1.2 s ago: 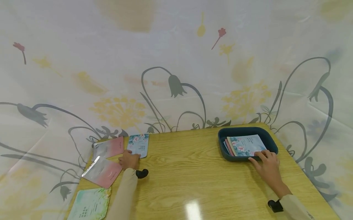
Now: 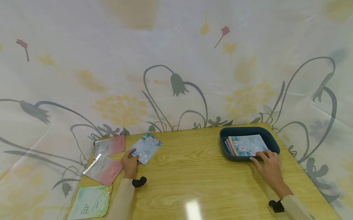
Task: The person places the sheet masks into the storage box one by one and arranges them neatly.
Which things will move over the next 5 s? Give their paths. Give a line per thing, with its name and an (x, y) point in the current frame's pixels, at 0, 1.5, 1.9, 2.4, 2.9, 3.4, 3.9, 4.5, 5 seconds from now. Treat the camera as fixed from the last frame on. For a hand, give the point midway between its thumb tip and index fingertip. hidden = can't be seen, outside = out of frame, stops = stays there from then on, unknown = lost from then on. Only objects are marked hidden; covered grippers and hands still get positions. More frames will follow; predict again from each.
blue floral sheet mask packet: (146, 148) (160, 148) (169, 145) (186, 143) (203, 140) (214, 138) (227, 136) (246, 139) (250, 143)
left hand: (140, 151) (153, 150) (161, 147) (175, 144) (191, 141) (204, 138) (217, 135) (235, 137) (240, 139)

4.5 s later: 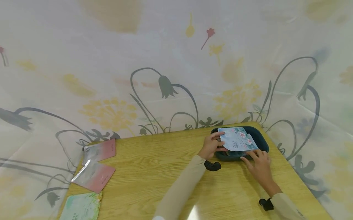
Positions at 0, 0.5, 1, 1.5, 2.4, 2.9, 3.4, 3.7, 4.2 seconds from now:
blue floral sheet mask packet: (237, 139) (240, 143) stops
left hand: (225, 137) (231, 139) (227, 141) (220, 146) (190, 158) (172, 163) (154, 165) (143, 166) (125, 170)

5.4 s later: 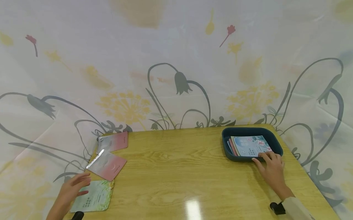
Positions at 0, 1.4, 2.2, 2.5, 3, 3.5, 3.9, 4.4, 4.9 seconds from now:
green and yellow sheet mask packet: (93, 196) (94, 196) (95, 197) (97, 198) (102, 199) (112, 194) (125, 181) (136, 173) (148, 168)
left hand: (95, 176) (90, 189) (93, 192) (92, 195) (96, 194) (106, 185) (117, 174) (127, 166) (138, 161)

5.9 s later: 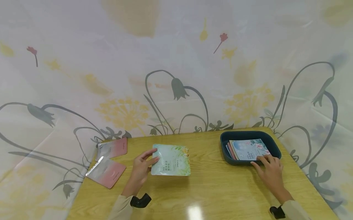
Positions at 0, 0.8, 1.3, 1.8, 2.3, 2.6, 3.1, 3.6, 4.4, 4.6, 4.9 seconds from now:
green and yellow sheet mask packet: (170, 161) (195, 149) (210, 144) (226, 140) (243, 139) (246, 142) (249, 148) stops
left hand: (160, 152) (183, 141) (198, 136) (215, 133) (232, 132) (238, 136) (241, 146) (240, 150) (238, 152) (233, 155) (223, 160)

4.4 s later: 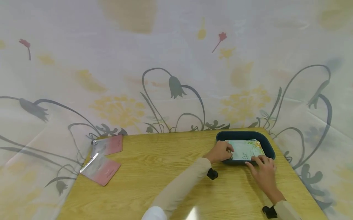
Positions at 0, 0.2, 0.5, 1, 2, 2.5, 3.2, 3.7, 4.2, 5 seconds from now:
left hand: (233, 152) (229, 155) (218, 159) (192, 159) (148, 153) (129, 150) (105, 150) (92, 157) (97, 162) (100, 168)

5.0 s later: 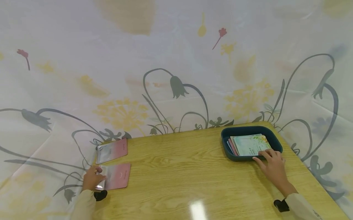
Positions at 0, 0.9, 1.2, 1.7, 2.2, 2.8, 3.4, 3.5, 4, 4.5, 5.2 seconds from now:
pink and silver sheet mask packet: (114, 177) (126, 170) (131, 167) (136, 166) (138, 173) (147, 165) (161, 159) (164, 157) (175, 154) (186, 151) (204, 144)
left hand: (106, 173) (118, 165) (124, 162) (130, 161) (130, 169) (138, 161) (152, 156) (154, 155) (165, 151) (175, 149) (193, 142)

